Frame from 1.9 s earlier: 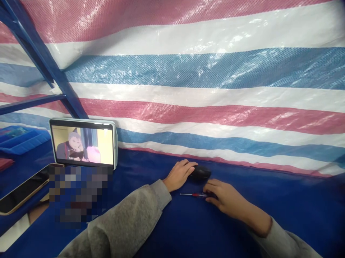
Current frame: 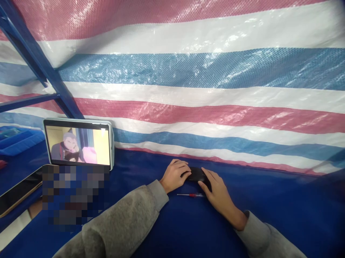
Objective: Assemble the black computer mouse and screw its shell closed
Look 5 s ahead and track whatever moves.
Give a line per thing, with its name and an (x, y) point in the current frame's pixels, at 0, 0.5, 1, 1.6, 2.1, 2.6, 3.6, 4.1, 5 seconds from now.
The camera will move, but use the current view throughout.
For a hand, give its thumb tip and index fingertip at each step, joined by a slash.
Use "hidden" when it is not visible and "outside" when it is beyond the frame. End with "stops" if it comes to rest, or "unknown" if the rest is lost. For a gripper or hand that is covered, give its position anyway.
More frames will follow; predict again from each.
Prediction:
small screwdriver with red and clear handle: (192, 195) (192, 195) (192, 195) (192, 195) (192, 195) (192, 195) (216, 160) (213, 164) (214, 166)
left hand: (192, 172)/(193, 173) (191, 173)/(191, 176) (190, 172)/(193, 171) (195, 184)/(197, 171) (195, 179)/(197, 169) (197, 183)/(200, 168) (196, 179)/(200, 169) (196, 181)/(199, 170) (198, 183)/(200, 171)
right hand: (200, 181)/(201, 169) (200, 181)/(201, 169) (200, 181)/(201, 169) (201, 181)/(202, 169) (203, 181)/(202, 167) (204, 178)/(204, 168) (217, 157)/(217, 160) (213, 161)/(212, 166) (214, 157)/(205, 156)

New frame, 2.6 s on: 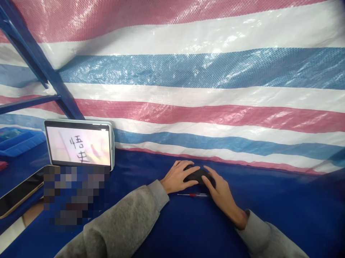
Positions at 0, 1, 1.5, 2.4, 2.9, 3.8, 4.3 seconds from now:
small screwdriver with red and clear handle: (193, 195) (216, 160) (212, 164) (214, 166) stops
right hand: (204, 178)/(204, 168) (217, 156)/(217, 160) (213, 161)/(212, 166) (214, 157)/(205, 157) (216, 157)/(207, 154) (218, 160)/(206, 152) (216, 157)/(209, 158)

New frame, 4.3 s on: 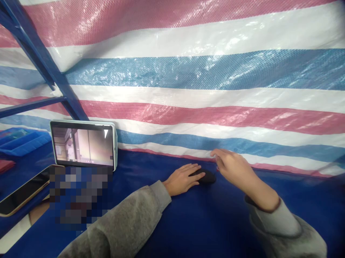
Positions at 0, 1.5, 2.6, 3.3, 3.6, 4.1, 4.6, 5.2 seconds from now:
small screwdriver with red and clear handle: (218, 168) (220, 168) (222, 168) (220, 166) (221, 166) (221, 164) (222, 165) (204, 195)
right hand: (219, 158)/(212, 159) (224, 161)/(214, 157) (223, 157)/(215, 155) (223, 158)/(214, 152) (222, 159)/(212, 151) (222, 156)/(214, 151) (226, 157)/(216, 150) (210, 190)/(202, 188)

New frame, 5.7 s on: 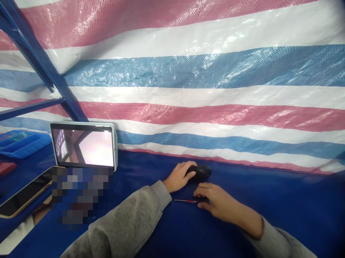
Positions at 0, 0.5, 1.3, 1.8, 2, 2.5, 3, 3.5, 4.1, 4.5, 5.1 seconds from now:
black computer mouse body: (199, 172) (201, 176) (200, 179) (201, 180) (199, 181) (199, 184) stops
black mouse top shell: hidden (202, 175) (200, 177) (201, 177) (201, 174) (200, 167) (200, 168) (199, 167) (195, 160) stops
green and brown circuit board: hidden hidden hidden hidden hidden (197, 182) (197, 182) (199, 181) (202, 170) stops
left hand: (196, 172)/(198, 167) (194, 168)/(198, 166) (198, 189)/(201, 171) (199, 191)/(202, 169) (200, 184)/(200, 167) (189, 165)/(192, 160) (196, 178)/(195, 172) (198, 181)/(195, 176) (200, 173)/(198, 164) (200, 176)/(200, 165) (196, 173)/(202, 164)
right hand: (201, 202)/(196, 200) (201, 182)/(201, 168) (201, 184)/(200, 172) (202, 181)/(202, 172) (204, 177)/(203, 169) (207, 172)/(208, 161) (208, 172)/(204, 164) (211, 175)/(207, 168) (206, 177)/(206, 163) (207, 175)/(207, 166) (209, 175)/(211, 163)

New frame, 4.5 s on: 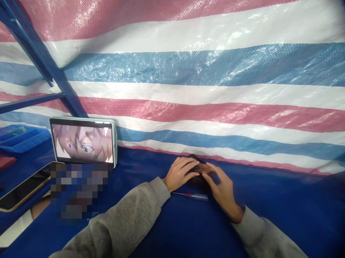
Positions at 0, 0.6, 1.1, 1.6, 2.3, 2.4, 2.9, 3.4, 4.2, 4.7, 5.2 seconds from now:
green and brown circuit board: (202, 168) (203, 167) (202, 167) (202, 168) (202, 168) (202, 168) (202, 167) (201, 167) (203, 169) (202, 173) (200, 178)
left hand: (199, 175)/(200, 163) (195, 171)/(201, 163) (193, 169)/(201, 163) (197, 173)/(200, 160) (195, 171)/(199, 162) (195, 170)/(198, 162) (195, 170)/(199, 160) (195, 170)/(198, 160) (197, 174)/(201, 162) (198, 176)/(200, 169) (195, 180)/(196, 174)
right hand: (206, 173)/(207, 164) (208, 174)/(210, 161) (207, 175)/(208, 164) (210, 173)/(207, 173) (209, 173)/(208, 178) (209, 173)/(208, 179) (206, 174)/(209, 163) (206, 174)/(207, 163) (210, 173)/(208, 181) (211, 174)/(210, 183) (217, 172)/(210, 178)

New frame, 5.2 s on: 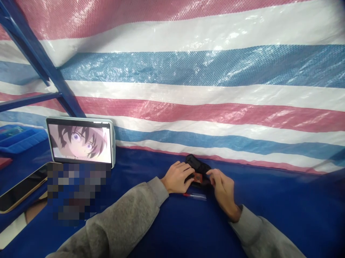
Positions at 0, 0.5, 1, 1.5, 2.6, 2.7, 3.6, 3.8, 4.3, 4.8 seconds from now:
black computer mouse body: (199, 183) (199, 183) (198, 181) (196, 181) (199, 175) (199, 175) (197, 176) (197, 176) (197, 176) (197, 173)
black mouse top shell: (198, 164) (198, 164) (198, 164) (199, 164) (200, 168) (199, 169) (198, 173) (198, 174) (198, 173) hidden
left hand: (194, 179)/(194, 174) (194, 181)/(194, 175) (194, 178)/(195, 174) (195, 178)/(194, 171) (199, 179)/(197, 160) (199, 181)/(198, 161) (196, 185)/(198, 161) (196, 185)/(198, 161) (196, 185)/(198, 162) (197, 178)/(195, 159)
right hand: (215, 171)/(208, 178) (213, 171)/(207, 178) (214, 172)/(207, 179) (206, 172)/(203, 167) (205, 177)/(202, 159) (204, 178)/(200, 162) (201, 181)/(195, 167) (200, 181)/(195, 168) (200, 181)/(195, 168) (209, 178)/(198, 164)

